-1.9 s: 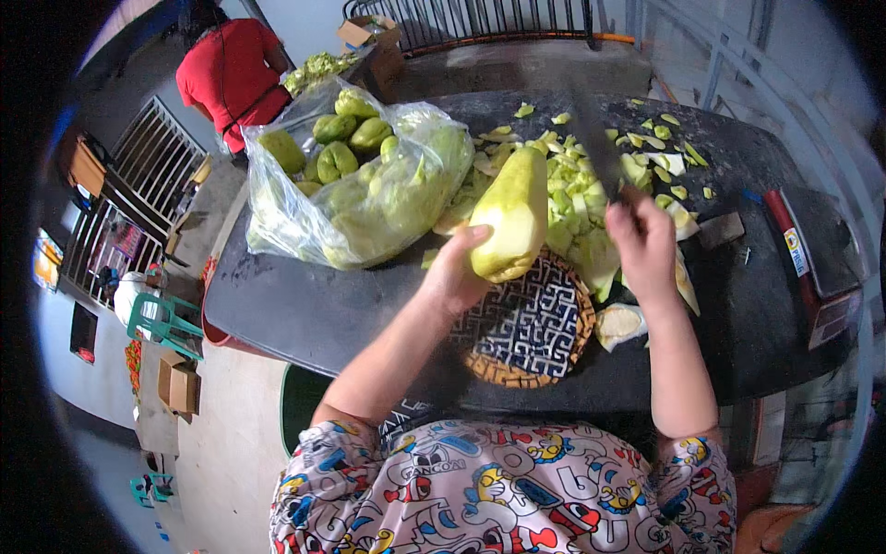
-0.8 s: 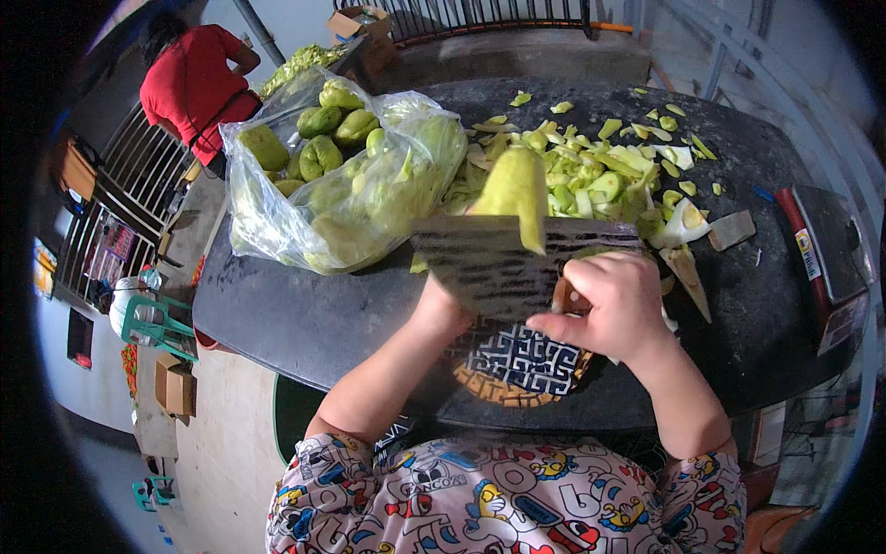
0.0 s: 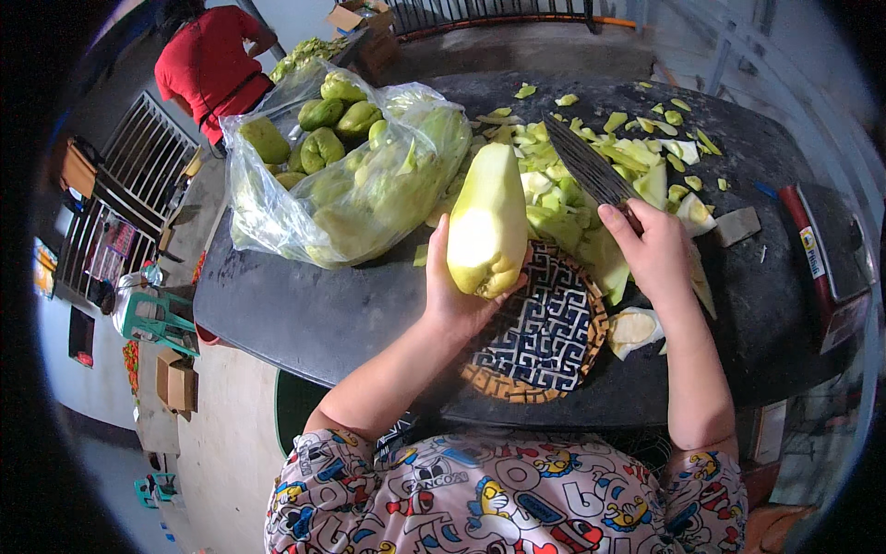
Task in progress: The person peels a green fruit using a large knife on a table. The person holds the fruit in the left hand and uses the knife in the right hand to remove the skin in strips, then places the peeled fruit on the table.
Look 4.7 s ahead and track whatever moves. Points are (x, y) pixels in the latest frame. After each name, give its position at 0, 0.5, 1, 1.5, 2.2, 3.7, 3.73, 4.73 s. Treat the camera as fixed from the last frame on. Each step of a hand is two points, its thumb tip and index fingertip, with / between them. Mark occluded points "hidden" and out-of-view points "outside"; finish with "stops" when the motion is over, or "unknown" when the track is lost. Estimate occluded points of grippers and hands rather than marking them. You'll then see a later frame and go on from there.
large cleaver with wooden handle: (592, 169) (511, 227) (527, 214) (540, 204) (478, 305) (582, 188) (571, 195) (503, 278)
pale green chayote fruit: (489, 224) (496, 282) (514, 270) (497, 258) (495, 216) (486, 220) (486, 222) (479, 204)
left hand: (437, 219)/(495, 213) (450, 229)/(526, 225) (480, 226)/(536, 227) (464, 237)/(523, 221) (439, 223)/(508, 216) (431, 214)/(493, 203) (433, 214)/(493, 203) (438, 223)/(491, 218)
right hand: (599, 210)/(627, 234) (524, 291)/(557, 284) (539, 283)/(577, 275) (551, 281)/(581, 253) (497, 371)/(551, 345) (588, 228)/(625, 246) (583, 233)/(620, 250) (511, 331)/(567, 310)

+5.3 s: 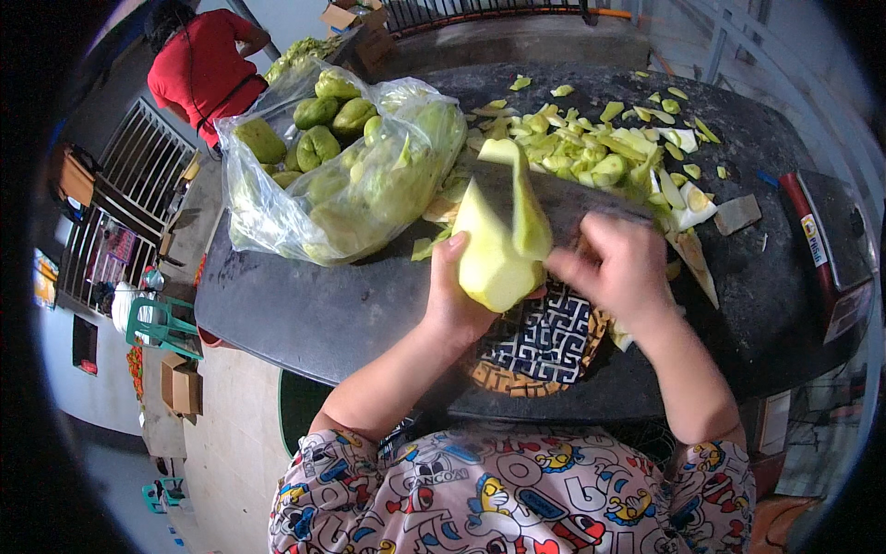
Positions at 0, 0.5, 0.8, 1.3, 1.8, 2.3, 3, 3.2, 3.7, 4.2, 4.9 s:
large cleaver with wooden handle: (554, 205) (539, 221) (503, 276) (538, 225) (539, 223) (538, 237) (574, 197) (583, 192) (513, 252) (501, 282) (564, 195)
pale green chayote fruit: (498, 233) (495, 227) (505, 203) (502, 238) (500, 214) (494, 213) (505, 232) (509, 234) (481, 187) (492, 200) (497, 236)
left hand: (452, 228)/(510, 215) (458, 216)/(505, 210) (461, 230)/(502, 232) (462, 233)/(508, 225) (457, 213)/(506, 207) (449, 221)/(501, 218) (464, 221)/(518, 222) (464, 225)/(518, 223) (451, 221)/(501, 218) (468, 232)/(511, 230) (447, 226)/(510, 221)
right hand: (554, 250)/(602, 251) (551, 274)/(600, 271) (516, 340)/(578, 317) (549, 262)/(601, 257) (548, 277)/(596, 272) (527, 303)/(588, 284) (566, 234)/(608, 241) (575, 220)/(615, 237) (523, 311)/(580, 296) (508, 347)/(571, 322) (563, 232)/(608, 241)

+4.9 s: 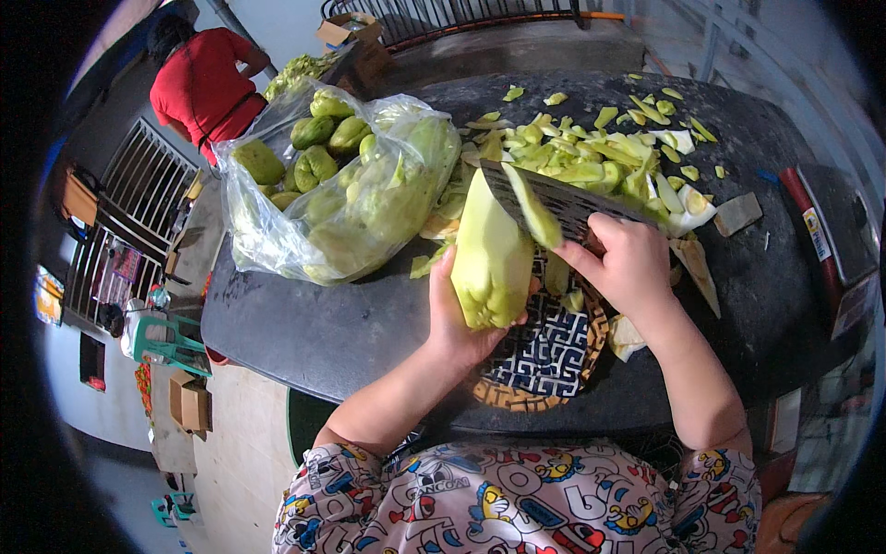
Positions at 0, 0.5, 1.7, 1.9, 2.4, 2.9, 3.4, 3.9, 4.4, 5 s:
large cleaver with wooden handle: (556, 208) (521, 243) (518, 260) (494, 293) (581, 165) (483, 305) (515, 260) (556, 208) (533, 225) (514, 262)
pale green chayote fruit: (491, 252) (483, 244) (484, 239) (495, 217) (491, 250) (489, 221) (478, 224) (470, 235) (474, 248) (475, 226)
left hand: (441, 245)/(505, 237) (452, 239)/(506, 230) (440, 239)/(505, 228) (489, 259)/(523, 250) (431, 249)/(507, 228) (430, 237)/(491, 222) (427, 241)/(477, 228) (409, 241)/(473, 225) (431, 236)/(494, 225) (419, 237)/(477, 225)
right hand: (558, 245)/(604, 252) (531, 294)/(579, 289) (532, 321)/(594, 302) (506, 359)/(567, 332) (588, 213)/(621, 232) (496, 368)/(554, 338) (517, 316)/(575, 295) (549, 261)/(601, 254) (551, 280)/(599, 273) (526, 312)/(580, 291)

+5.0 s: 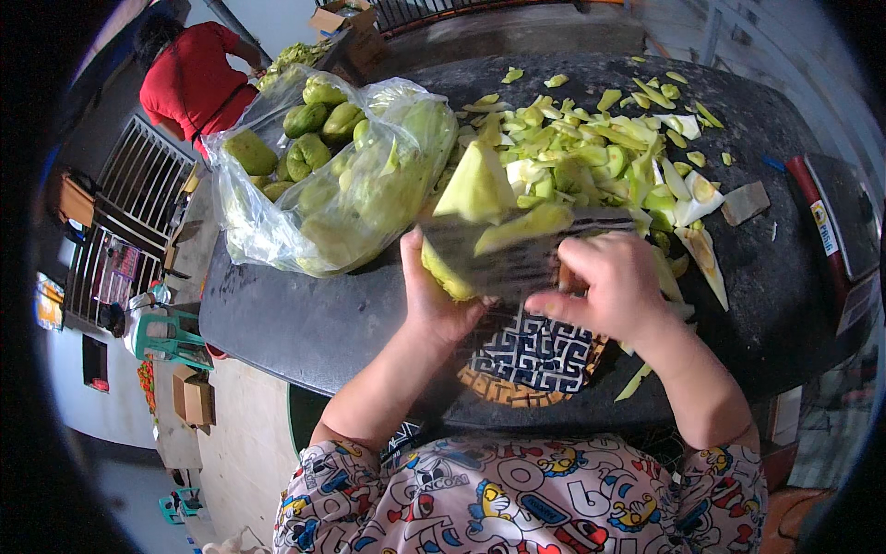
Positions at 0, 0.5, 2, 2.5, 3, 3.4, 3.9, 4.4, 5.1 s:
large cleaver with wooden handle: (512, 252) (537, 223) (562, 225) (623, 156) (590, 154) (629, 148) (612, 154) (619, 166) (699, 114)
pale green chayote fruit: (471, 215) (479, 242) (493, 250) (502, 263) (533, 311) stops
white fruit core scrap: (640, 324) (640, 324) (640, 324) (640, 324) (640, 324) (640, 324) (640, 324) (640, 324) (672, 314)
left hand: (413, 227)/(474, 213) (424, 227)/(489, 222) (488, 298)/(491, 209) (492, 305)/(496, 219) (588, 221)/(595, 169) (597, 360)/(639, 304) (553, 311)/(585, 269) (589, 139)/(582, 106) (616, 367)/(674, 313)
right hand: (525, 306)/(583, 283) (544, 271)/(596, 265) (603, 266)/(647, 252) (617, 199)/(642, 202) (599, 208)/(621, 196) (616, 182)/(636, 182) (610, 190)/(636, 187) (598, 201)/(624, 190) (685, 150)/(701, 151)

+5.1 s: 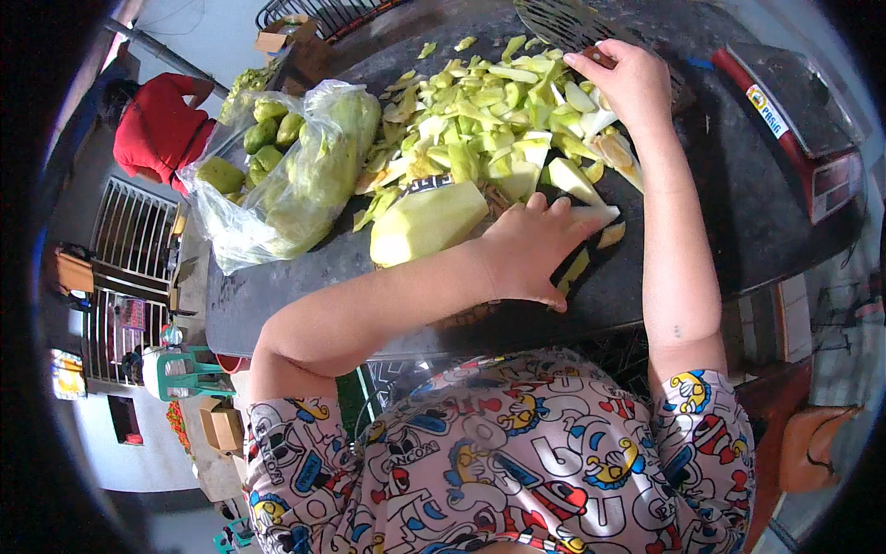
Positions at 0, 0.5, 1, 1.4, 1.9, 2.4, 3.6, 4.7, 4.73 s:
large cleaver with wooden handle: (574, 28) (570, 21) (547, 22) (504, 57) (459, 168) (409, 203) (415, 209) (507, 208) (523, 215)
pale green chayote fruit: (426, 224) (426, 224) (426, 224) (433, 250) (414, 241) (413, 249) (409, 251) (451, 254) (451, 254)
white fruit core scrap: (592, 217) (592, 190) (425, 78) hidden hidden hidden hidden hidden hidden
left hand: (554, 283)/(599, 219) (561, 224)/(582, 204) (420, 174)/(398, 158) (449, 280)/(431, 212) (422, 259)/(403, 205) (412, 267)/(381, 248) (390, 267)/(355, 255) (520, 125)/(479, 73) (523, 142)/(484, 88)
right hand: (567, 63)/(591, 61) (567, 54)/(592, 56) (557, 60)/(582, 63) (527, 96)/(548, 99) (496, 182)/(530, 182) (438, 195)/(459, 179) (442, 205)/(460, 189) (525, 234)/(539, 205) (520, 236)/(536, 206)

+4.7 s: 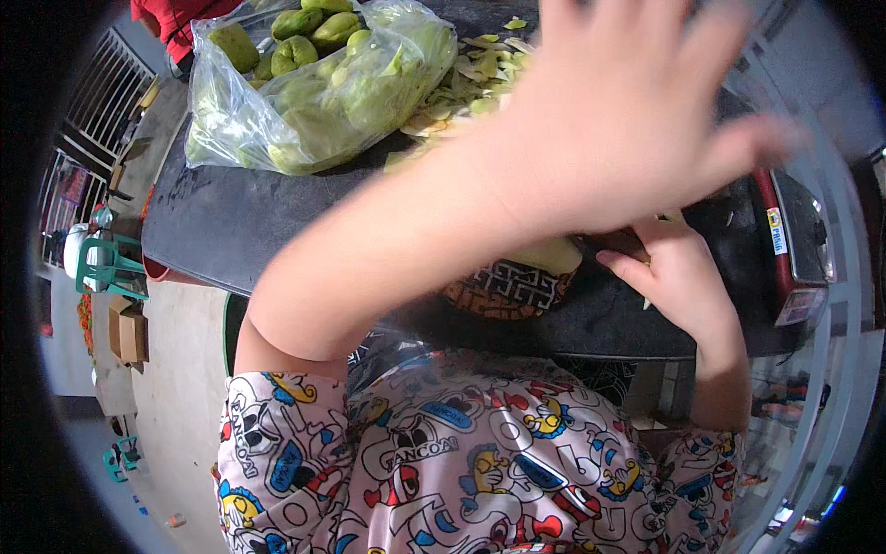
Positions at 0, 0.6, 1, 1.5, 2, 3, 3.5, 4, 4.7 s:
large cleaver with wooden handle: (609, 240) (586, 168) (732, 143) (715, 142) (613, 79) (466, 234) (602, 98) (517, 166) (624, 91)
pale green chayote fruit: (543, 255) (494, 292) (446, 266) (455, 255) (463, 200) (496, 151) (494, 173) (452, 195) (445, 144)
left hand: (647, 183)/(628, 114) (513, 272)/(530, 221) (434, 219)/(409, 181) (446, 305)/(424, 202) (452, 257)/(448, 145) (517, 189)/(488, 109) (502, 219)/(479, 119) (495, 189)/(477, 118) (462, 166)/(458, 114)
right hand: (603, 258)/(620, 236) (654, 205)/(648, 223) (719, 173)/(722, 162) (668, 175)/(675, 162) (589, 165)/(590, 137) (490, 296)/(544, 257) (592, 148)/(621, 171) (534, 232)/(585, 221) (623, 126)/(637, 158)

